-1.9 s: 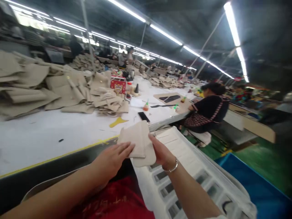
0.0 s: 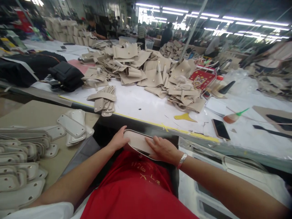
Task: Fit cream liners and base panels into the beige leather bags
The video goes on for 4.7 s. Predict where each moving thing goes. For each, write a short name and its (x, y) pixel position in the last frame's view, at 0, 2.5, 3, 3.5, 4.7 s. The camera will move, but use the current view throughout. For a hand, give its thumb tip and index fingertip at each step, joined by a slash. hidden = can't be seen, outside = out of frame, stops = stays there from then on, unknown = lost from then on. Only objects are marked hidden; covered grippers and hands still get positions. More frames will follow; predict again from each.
cream liner: (139, 142) hidden (150, 140) (145, 144) (147, 144)
beige leather bag: (141, 151) hidden (152, 140) (148, 147) (148, 145)

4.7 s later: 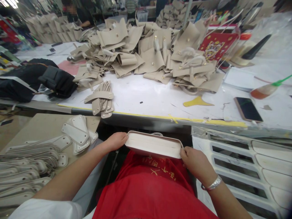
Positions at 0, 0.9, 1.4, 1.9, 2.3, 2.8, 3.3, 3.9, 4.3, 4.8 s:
cream liner: (153, 145) (154, 144) (148, 144) (148, 143) (148, 143) (148, 142) (152, 146) (156, 147) (159, 148) (152, 146)
beige leather bag: (153, 150) (154, 150) (148, 148) (148, 147) (148, 147) (148, 146) (152, 151) (156, 151) (159, 152) (152, 149)
left hand: (129, 136)/(126, 142) (131, 137)/(125, 142) (167, 163)/(175, 155) (168, 165)/(175, 154) (167, 166)/(175, 155) (170, 170)/(177, 156) (129, 137)/(125, 139) (163, 138)/(166, 140) (162, 142)/(166, 142) (152, 138)/(158, 141)
right hand: (183, 150)/(185, 158) (182, 147)/(183, 157) (183, 148)/(185, 155) (182, 149)/(184, 154) (181, 145)/(183, 153) (177, 146)/(183, 152) (174, 148)/(182, 153) (175, 140)/(172, 141) (174, 142)/(174, 143) (162, 140)/(166, 137)

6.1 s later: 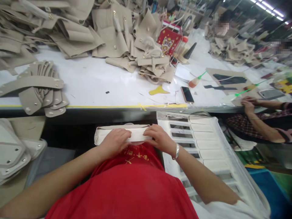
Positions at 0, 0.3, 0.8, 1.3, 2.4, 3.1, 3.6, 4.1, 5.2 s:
cream liner: (127, 134) (126, 136) (127, 135) (125, 133) (125, 131) (125, 131) (122, 131) (136, 131) (140, 137)
beige leather bag: (129, 139) (129, 142) (130, 140) (131, 139) (126, 137) (125, 137) (122, 136) (137, 135) (140, 141)
yellow plastic scraper: (159, 91) (159, 91) (159, 91) (159, 91) (159, 91) (159, 91) (159, 91) (159, 91) (162, 119)
left hand: (129, 142)/(129, 138) (129, 145)/(129, 145) (131, 142)/(132, 142) (131, 140)/(128, 143) (122, 137)/(119, 140) (108, 137)/(105, 139) (97, 137)/(99, 135) (131, 121)/(134, 111) (170, 128)/(165, 128)
right hand: (144, 139)/(144, 136) (145, 145)/(144, 145) (145, 141)/(145, 142) (144, 140)/(145, 149) (130, 135)/(127, 142) (112, 135)/(108, 143) unknown

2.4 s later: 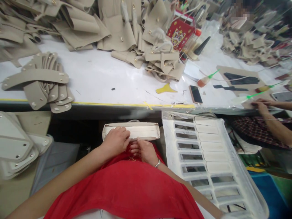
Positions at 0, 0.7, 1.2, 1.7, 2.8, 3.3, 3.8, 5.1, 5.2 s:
cream liner: (132, 131) (132, 131) (129, 132) (143, 132) (148, 139) (137, 137) (137, 137) (129, 135) (129, 136)
beige leather bag: (133, 137) (132, 138) (129, 137) (144, 136) (148, 143) (138, 143) (138, 143) (129, 140) (129, 140)
yellow plastic scraper: (166, 89) (166, 89) (166, 89) (166, 89) (168, 118) (155, 131) (157, 136) (172, 144) (169, 147)
left hand: (129, 138)/(126, 140) (115, 137)/(111, 138) (104, 136)/(106, 134) (139, 121)/(142, 111) (179, 131)/(173, 130) (157, 125)/(158, 127) (158, 125)/(155, 129) (153, 145)/(153, 128) (153, 144)/(154, 127)
right hand: (137, 136)/(133, 143) (119, 135)/(114, 143) unknown

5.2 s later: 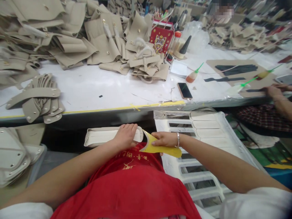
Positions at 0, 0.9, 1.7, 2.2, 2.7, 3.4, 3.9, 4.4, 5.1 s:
cream liner: (111, 136) (107, 136) (106, 136) (105, 136) (110, 137) (109, 135) hidden hidden (109, 136)
yellow plastic scraper: (156, 145) (141, 139) (156, 127) (139, 122) (125, 118) (80, 120) (78, 122) (84, 123) (100, 124)
left hand: (137, 142)/(137, 126) (131, 145)/(136, 123) (133, 131)/(132, 125) (135, 142)/(135, 126) (106, 132)/(106, 121) (70, 130)/(90, 128) unknown
right hand: (151, 145)/(152, 142) (138, 138)/(140, 140) (148, 128)/(149, 127) unknown

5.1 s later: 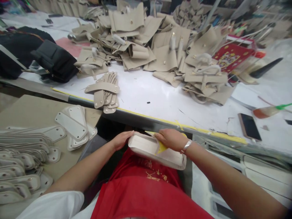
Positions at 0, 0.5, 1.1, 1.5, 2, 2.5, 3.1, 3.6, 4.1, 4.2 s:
cream liner: (154, 151) (154, 153) (157, 152) (157, 151) (162, 149) (157, 151) (158, 152) (163, 161) (168, 160) (169, 159)
beige leather bag: (154, 158) (156, 160) (157, 161) (157, 160) (162, 157) (157, 157) (157, 160) (164, 171) (168, 169) (168, 166)
yellow plastic scraper: (161, 142) (153, 160) (143, 161) (130, 157) (134, 157) (125, 158) (186, 117) (204, 116) stops
left hand: (135, 132)/(140, 134) (135, 136)/(137, 137) (127, 130)/(141, 133) (123, 131)/(139, 132) (138, 131)/(141, 132) (147, 137)/(142, 137) (131, 130)/(137, 131) unknown
right hand: (154, 135)/(160, 141) (151, 163)/(152, 167) (139, 159)/(139, 160) (130, 156)/(131, 158) (138, 152)/(137, 155) (139, 151)/(134, 156) (199, 122)/(193, 126) (235, 169)/(226, 162) (209, 162)/(201, 156) (203, 158)/(195, 155)

